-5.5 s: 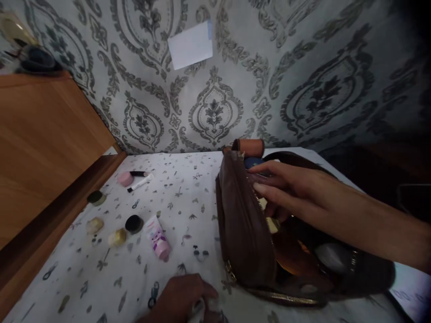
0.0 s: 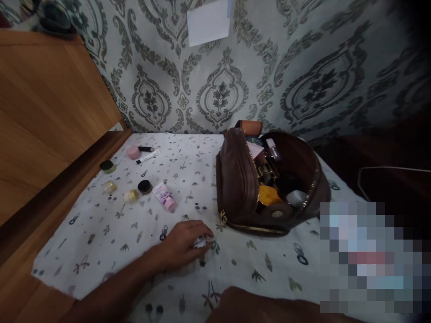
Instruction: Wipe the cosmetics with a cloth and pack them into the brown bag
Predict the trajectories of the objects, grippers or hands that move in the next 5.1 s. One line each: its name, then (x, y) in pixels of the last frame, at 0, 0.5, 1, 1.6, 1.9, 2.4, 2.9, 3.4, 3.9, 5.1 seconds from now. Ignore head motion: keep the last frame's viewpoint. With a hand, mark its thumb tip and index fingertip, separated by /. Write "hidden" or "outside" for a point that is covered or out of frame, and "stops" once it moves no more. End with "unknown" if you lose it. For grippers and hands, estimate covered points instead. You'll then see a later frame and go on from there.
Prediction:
white wiping cloth: (201, 242) (193, 238) (153, 200) (146, 167) (143, 152) (138, 130) (182, 214) (179, 199) (173, 244) (181, 230)
black cosmetic tube with silver cap: (145, 149) (145, 149) (145, 149) (145, 149) (151, 148) (143, 134) (202, 236) (200, 248) (200, 255) (194, 224)
left hand: (212, 244)/(215, 240) (202, 236)/(206, 235) (157, 195)/(161, 195) (147, 158)/(145, 152) (155, 153)/(153, 149) (148, 131)/(144, 132) (198, 211)/(196, 208) (196, 195)/(195, 189) (184, 198)/(198, 212) (201, 219)/(200, 215)

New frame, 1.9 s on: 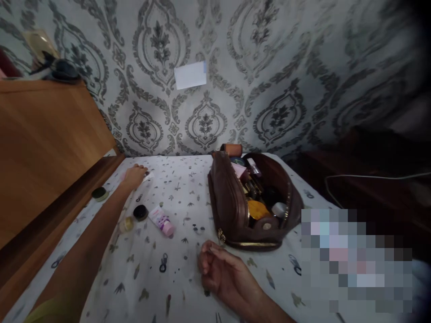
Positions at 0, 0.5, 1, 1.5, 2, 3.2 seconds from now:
white wiping cloth: (140, 178) (135, 157) (182, 237) (178, 221) (177, 270) (183, 255)
black cosmetic tube with silver cap: (145, 171) (139, 160) (204, 257) (203, 271) (205, 278) (194, 247)
left hand: (149, 176)/(147, 172) (144, 158)/(141, 158) (198, 232)/(195, 229) (195, 216)/(192, 210) (184, 220)/(198, 233) (201, 240)/(199, 236)
right hand: (211, 248)/(206, 251) (214, 252)/(207, 252) (209, 268)/(195, 250) (201, 274)/(193, 261) (211, 274)/(189, 281) (195, 288)/(203, 287)

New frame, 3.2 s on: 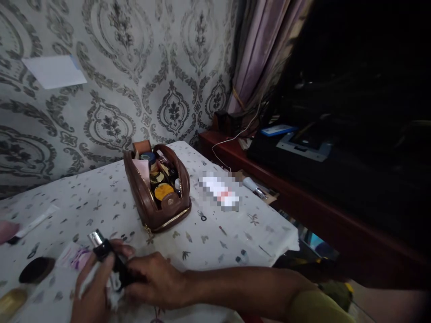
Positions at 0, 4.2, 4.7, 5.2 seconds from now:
white wiping cloth: (94, 278) hidden hidden (127, 271)
right hand: (122, 297)/(131, 289) (151, 169)/(144, 170) (155, 169)/(146, 167) (156, 196)/(157, 205)

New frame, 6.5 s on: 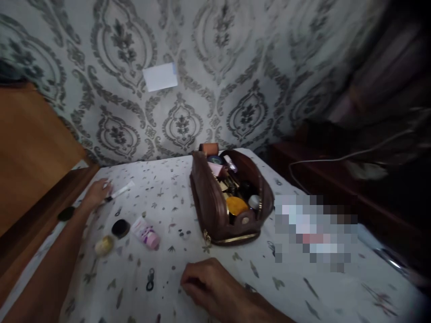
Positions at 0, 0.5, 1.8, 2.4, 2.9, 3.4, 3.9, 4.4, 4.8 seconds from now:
white wiping cloth: hidden hidden (178, 296) (179, 281) (180, 269) (191, 279) (186, 289) (177, 286) (187, 290)
round pink jar: (117, 193) (135, 200) (186, 265) (188, 260) (194, 258) (195, 253) (188, 259) (183, 264) (193, 267)
right hand: (189, 287)/(180, 296) (192, 279)/(184, 249) (200, 317)/(189, 238) (191, 293)/(195, 246) (195, 285)/(199, 245) (198, 292)/(202, 229) (203, 299)/(190, 249) (197, 304)/(191, 258) (189, 316)/(190, 242)

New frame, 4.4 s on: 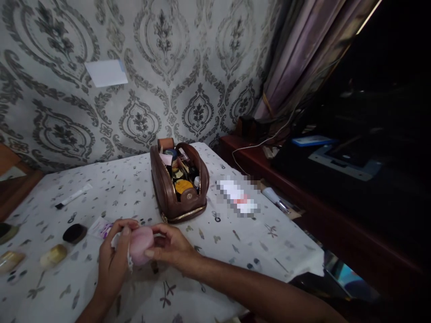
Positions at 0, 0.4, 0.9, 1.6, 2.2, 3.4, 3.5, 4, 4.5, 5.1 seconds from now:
white wiping cloth: (129, 258) (138, 258) (130, 258) (129, 250) (126, 251) (125, 255) (126, 253) (134, 261) (135, 273) (137, 264)
round pink jar: (141, 245) (150, 246) (142, 251) (146, 244) (144, 252) (138, 255) (140, 259) (143, 248) (145, 251) (150, 240)
left hand: (127, 225)/(133, 227) (140, 231)/(148, 230) (129, 227)/(138, 232) (136, 229)/(146, 225) (133, 227)/(142, 228) (127, 222)/(140, 228) (128, 222)/(141, 228) (128, 218)/(144, 221) (138, 224)/(144, 225) (139, 223)/(144, 260)
right hand: (142, 261)/(144, 235) (139, 275)/(145, 223) (143, 268)/(146, 239) (146, 247)/(147, 231) (140, 270)/(142, 233) (142, 248)/(137, 247) (141, 256)/(136, 247) (143, 262)/(142, 230) (137, 281)/(138, 230) (147, 261)/(147, 231)

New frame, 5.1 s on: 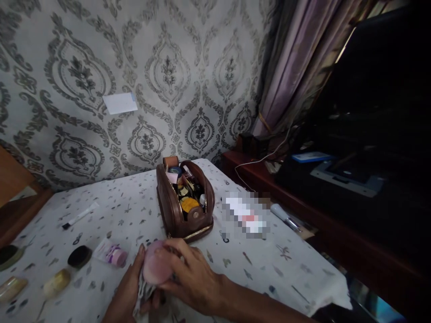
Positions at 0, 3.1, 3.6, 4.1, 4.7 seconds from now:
white wiping cloth: (143, 292) hidden (151, 281) (150, 284) (122, 264)
round pink jar: (158, 264) (181, 184) stops
right hand: (155, 288)/(155, 253) (186, 187)/(182, 183) (183, 184)/(181, 181) (188, 181)/(185, 180) (147, 252)/(171, 258)

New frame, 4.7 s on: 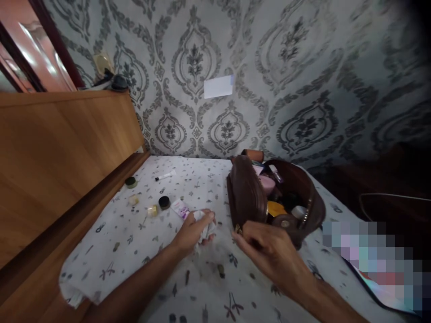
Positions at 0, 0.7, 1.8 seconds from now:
left hand: (217, 209)/(213, 224) (155, 176)/(152, 172) (139, 180)/(136, 177)
right hand: (233, 231)/(256, 252) (207, 242)/(222, 261) (207, 245)/(223, 264)

